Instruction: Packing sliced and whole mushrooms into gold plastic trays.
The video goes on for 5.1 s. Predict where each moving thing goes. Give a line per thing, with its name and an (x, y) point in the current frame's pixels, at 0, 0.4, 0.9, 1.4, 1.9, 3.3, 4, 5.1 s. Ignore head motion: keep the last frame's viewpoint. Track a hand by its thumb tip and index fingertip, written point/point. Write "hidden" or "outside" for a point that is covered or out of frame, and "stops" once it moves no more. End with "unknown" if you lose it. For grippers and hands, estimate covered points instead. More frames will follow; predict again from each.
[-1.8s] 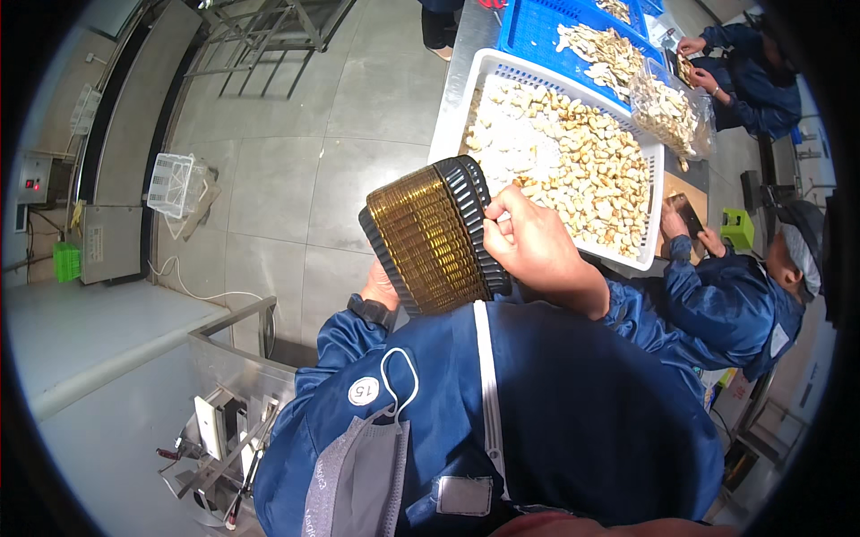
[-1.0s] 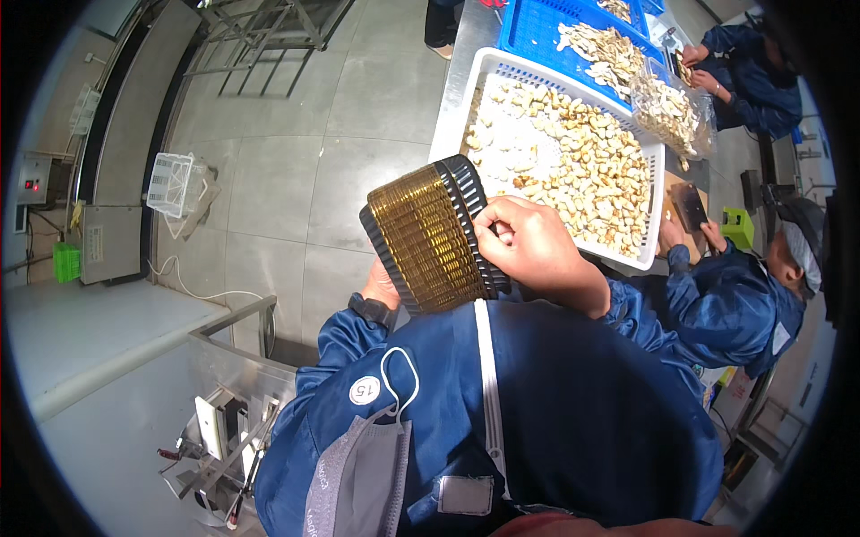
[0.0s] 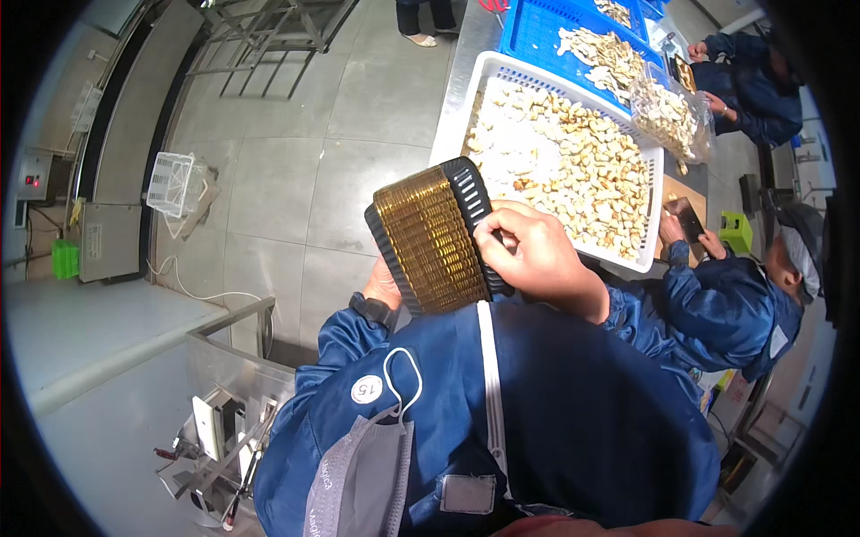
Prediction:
stack of gold and black plastic trays: (429, 240) (428, 238) (428, 239) (430, 239) (436, 239) (416, 271) (478, 249) (516, 248)
black and gold plastic tray: (473, 211) (475, 212) (473, 212) (476, 214) (488, 219) (458, 246) (536, 235) (578, 241)
left hand: (402, 226)/(426, 213) (402, 221)/(428, 209) (394, 221)/(430, 208) (403, 222)/(428, 210) (395, 226)/(432, 213) (381, 275)/(413, 245) (442, 247)/(460, 226) (469, 249)/(488, 229)
right hand: (490, 236)/(487, 233) (483, 239)/(482, 234) (479, 239)/(481, 235) (487, 242)/(485, 238) (501, 240)/(500, 239) (458, 247)/(452, 241) (527, 204)/(520, 206) (575, 211)/(570, 203)

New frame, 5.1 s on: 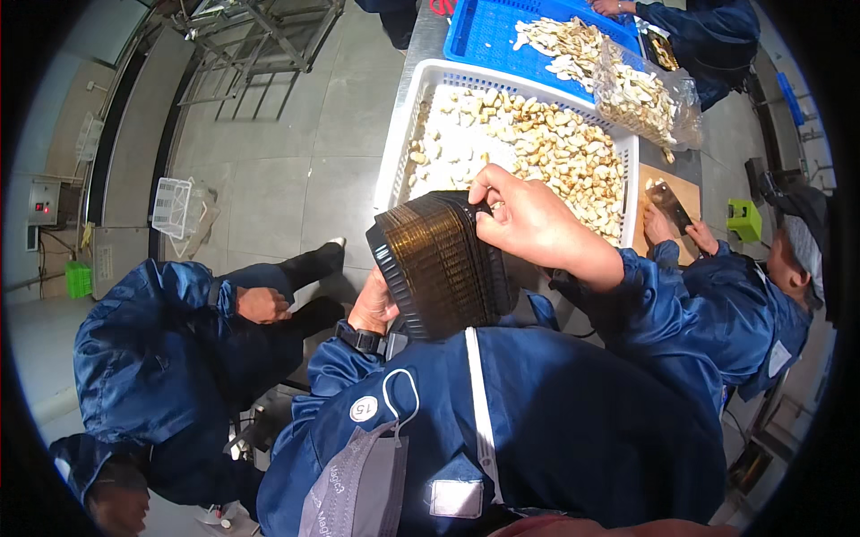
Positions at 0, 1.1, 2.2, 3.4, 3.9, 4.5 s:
stack of gold and black plastic trays: (433, 264) (414, 264) (367, 272) (333, 281) (331, 295) (337, 276)
black and gold plastic tray: (493, 255) (452, 253) (361, 272) (305, 265) (244, 188) (168, 173)
left hand: (391, 267)/(420, 245) (383, 259)/(410, 239) (334, 278)/(370, 250) (315, 264)/(345, 243) (301, 284)/(320, 255) (309, 264)/(334, 239)
right hand: (486, 222)/(483, 213) (467, 223)/(462, 212) (412, 235)/(413, 222) (363, 252)/(354, 194) (255, 169)/(254, 143) (315, 229)/(315, 228)

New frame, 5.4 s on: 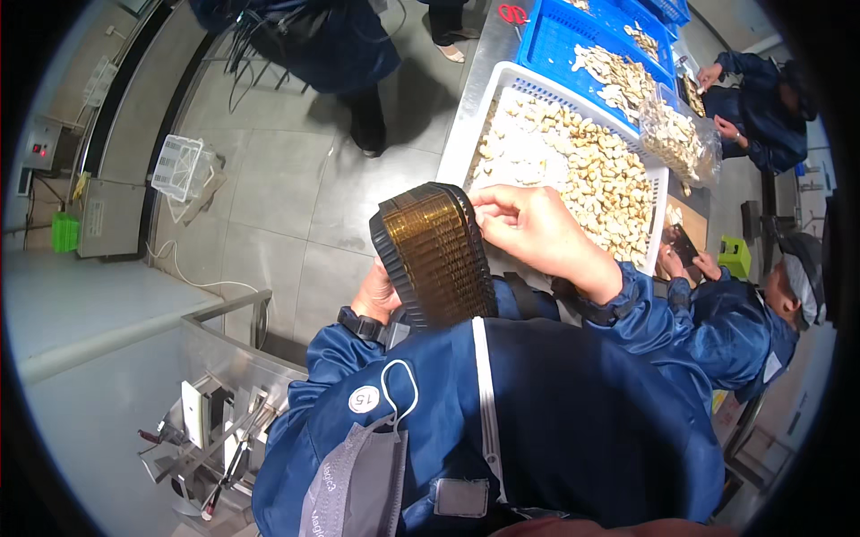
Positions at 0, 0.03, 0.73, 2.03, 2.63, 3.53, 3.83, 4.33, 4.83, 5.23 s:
left hand: (392, 246)/(435, 217) (395, 245)/(436, 217) (441, 225)/(474, 217) (426, 255)/(442, 222) (426, 246)/(443, 217) (420, 254)/(441, 215) (420, 251)/(441, 214) (408, 250)/(439, 214) (404, 249)/(435, 219) (416, 248)/(436, 219)
right hand: (482, 222)/(470, 206) (481, 222)/(468, 206) (498, 213)/(493, 227) (507, 218)/(497, 217) (510, 216)/(497, 218) (501, 227)/(499, 225) (509, 222)/(505, 220) (517, 213)/(515, 209) (504, 221)/(504, 219) (509, 216)/(503, 201)

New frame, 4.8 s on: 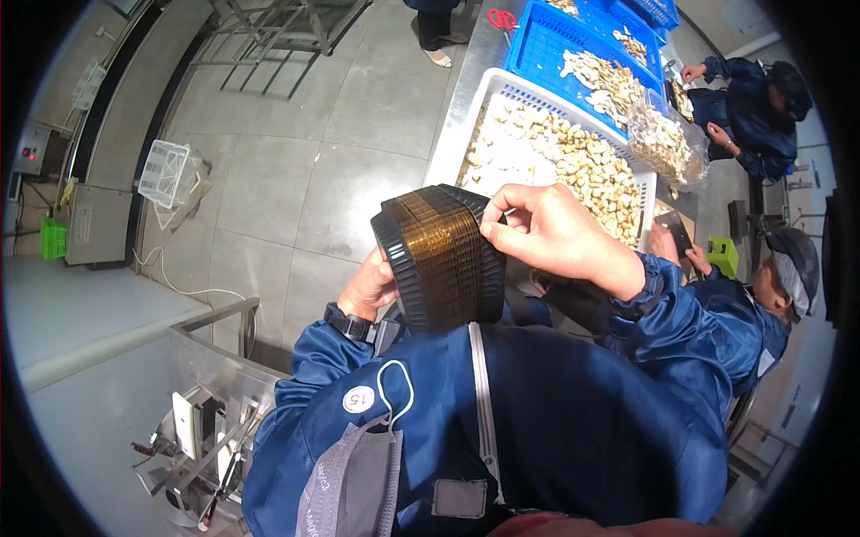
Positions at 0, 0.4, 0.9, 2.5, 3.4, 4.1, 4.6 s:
right hand: (494, 231)/(495, 228) (500, 226)/(493, 210) (486, 234)/(484, 226) (482, 228)/(476, 217) stops

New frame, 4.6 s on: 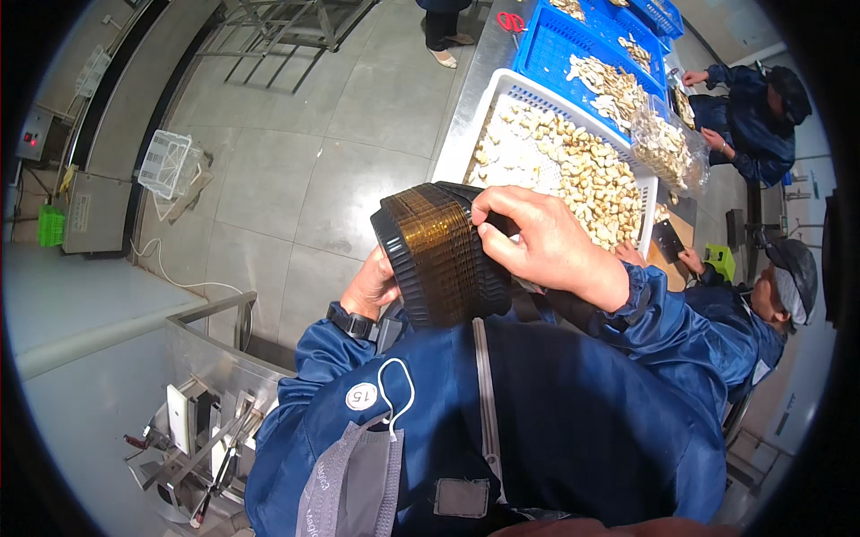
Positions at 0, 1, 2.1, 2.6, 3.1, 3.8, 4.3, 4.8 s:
right hand: (490, 228)/(484, 215) (480, 236)/(484, 225) (483, 236)/(479, 218) (477, 239)/(479, 225) (485, 235)/(476, 216) (470, 244)/(475, 223) (477, 243)/(474, 222) (484, 240)/(479, 226)

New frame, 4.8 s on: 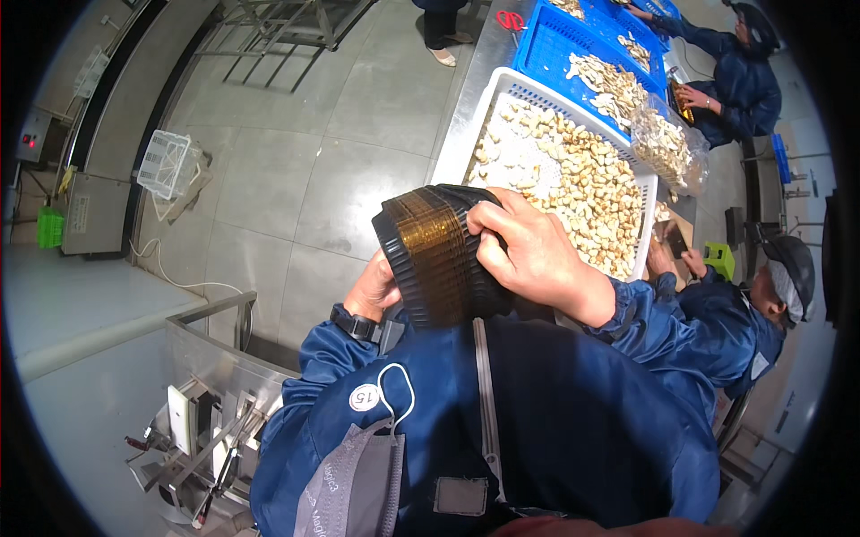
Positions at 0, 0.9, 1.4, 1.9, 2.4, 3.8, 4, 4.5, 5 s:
right hand: (486, 238)/(481, 224) (478, 234)/(478, 215) (482, 229)/(475, 213) (481, 235)/(469, 221) (483, 239)/(474, 221) (478, 238)/(470, 220) (476, 240)/(471, 225) (464, 238)/(466, 222) (469, 231)/(459, 212)

